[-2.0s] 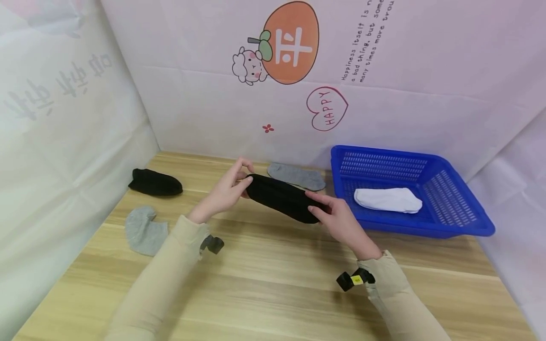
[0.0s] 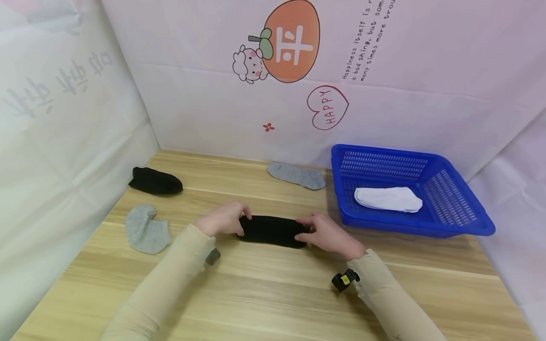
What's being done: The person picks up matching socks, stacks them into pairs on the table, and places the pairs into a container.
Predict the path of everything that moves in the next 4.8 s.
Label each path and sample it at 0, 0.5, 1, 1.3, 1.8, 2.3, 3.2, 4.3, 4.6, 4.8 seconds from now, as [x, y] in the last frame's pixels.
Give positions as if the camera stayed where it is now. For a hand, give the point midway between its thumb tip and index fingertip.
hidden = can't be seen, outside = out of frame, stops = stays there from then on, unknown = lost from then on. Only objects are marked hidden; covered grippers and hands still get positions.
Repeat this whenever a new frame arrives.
black sock: [156, 181] [156, 181] [156, 181] [156, 181] [156, 181] [156, 181] [158, 181] hidden hidden [184, 182]
left hand: [252, 227] [252, 227] [249, 226] [247, 226] [245, 205] [218, 187] [176, 188] unknown

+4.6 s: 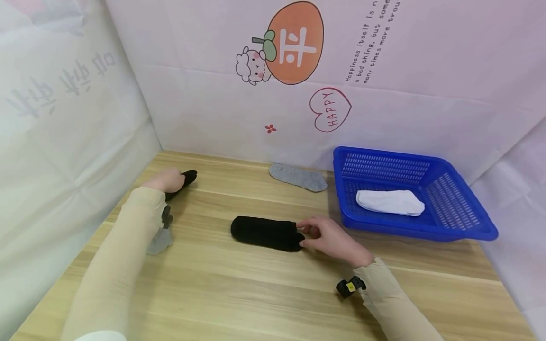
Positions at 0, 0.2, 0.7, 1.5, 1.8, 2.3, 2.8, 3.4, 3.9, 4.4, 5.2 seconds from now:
black sock: hidden [186, 183] [195, 178] [213, 174] [220, 174] [234, 176] [251, 177] [266, 185] [277, 189] [277, 195] [281, 196]
right hand: [303, 235] [303, 235] [303, 235] [301, 231] [300, 229] [296, 224] [290, 219] [284, 213] [287, 214] [294, 212] [307, 202]

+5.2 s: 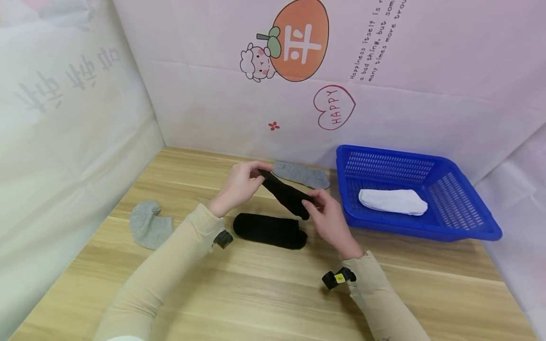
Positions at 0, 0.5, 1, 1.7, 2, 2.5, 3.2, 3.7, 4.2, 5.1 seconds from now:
black sock: [285, 193] [281, 193] [281, 192] [284, 196] [282, 200] [275, 212] [271, 223] [271, 228] stops
left hand: [273, 173] [267, 171] [264, 172] [262, 176] [259, 185] [251, 199] [246, 210] [245, 216] [245, 217] [243, 220]
right hand: [310, 199] [311, 199] [315, 197] [322, 197] [318, 195] [310, 205] [304, 215] [302, 219] [300, 220] [298, 231]

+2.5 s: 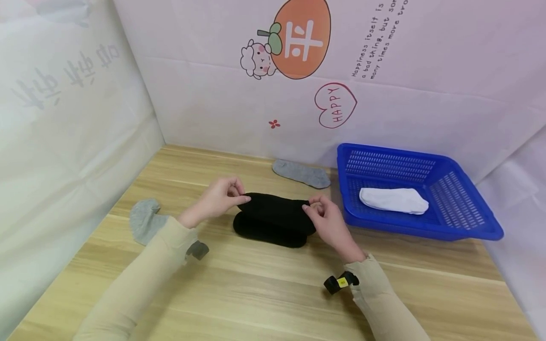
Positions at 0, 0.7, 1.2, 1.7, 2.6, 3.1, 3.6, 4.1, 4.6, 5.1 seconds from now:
black sock: [276, 211] [271, 222] [271, 227] [269, 228] [269, 228] [269, 229] stops
left hand: [252, 198] [246, 209] [245, 215] [245, 216] [243, 219] [247, 210] [251, 220] [249, 224] [249, 222] [268, 224]
right hand: [310, 204] [304, 214] [303, 218] [300, 219] [298, 230] [300, 225] [299, 225] [298, 226] [304, 225] [289, 226]

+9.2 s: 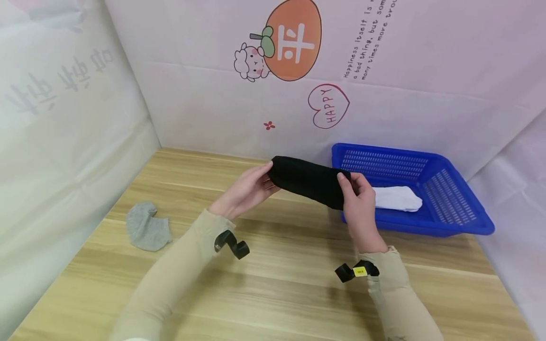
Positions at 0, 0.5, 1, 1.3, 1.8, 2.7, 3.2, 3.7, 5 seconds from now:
black sock: [310, 181] [338, 173] [362, 165] [374, 155] [396, 148] [414, 167] [404, 183] [401, 188] [394, 193]
left hand: [284, 165] [308, 156] [326, 152] [336, 144] [355, 138] [383, 161] [387, 176] [385, 177] [389, 172]
right hand: [346, 177] [373, 167] [397, 153] [411, 140] [430, 137] [438, 155] [422, 170] [421, 177] [425, 180]

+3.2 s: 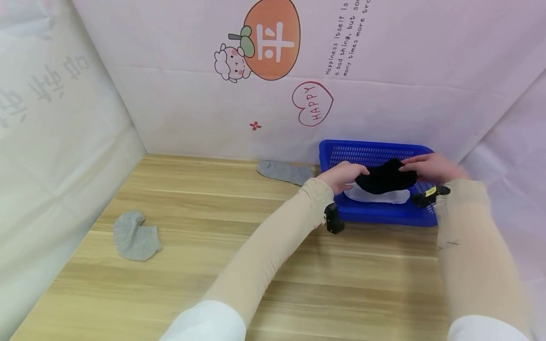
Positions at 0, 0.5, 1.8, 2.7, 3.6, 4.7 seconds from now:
black sock: [386, 178] [384, 183] [377, 188] stops
left hand: [373, 171] [370, 172] [374, 167] [336, 133] [294, 130] [267, 145]
right hand: [408, 164] [407, 171] [411, 174] [395, 153] [360, 131] [307, 153]

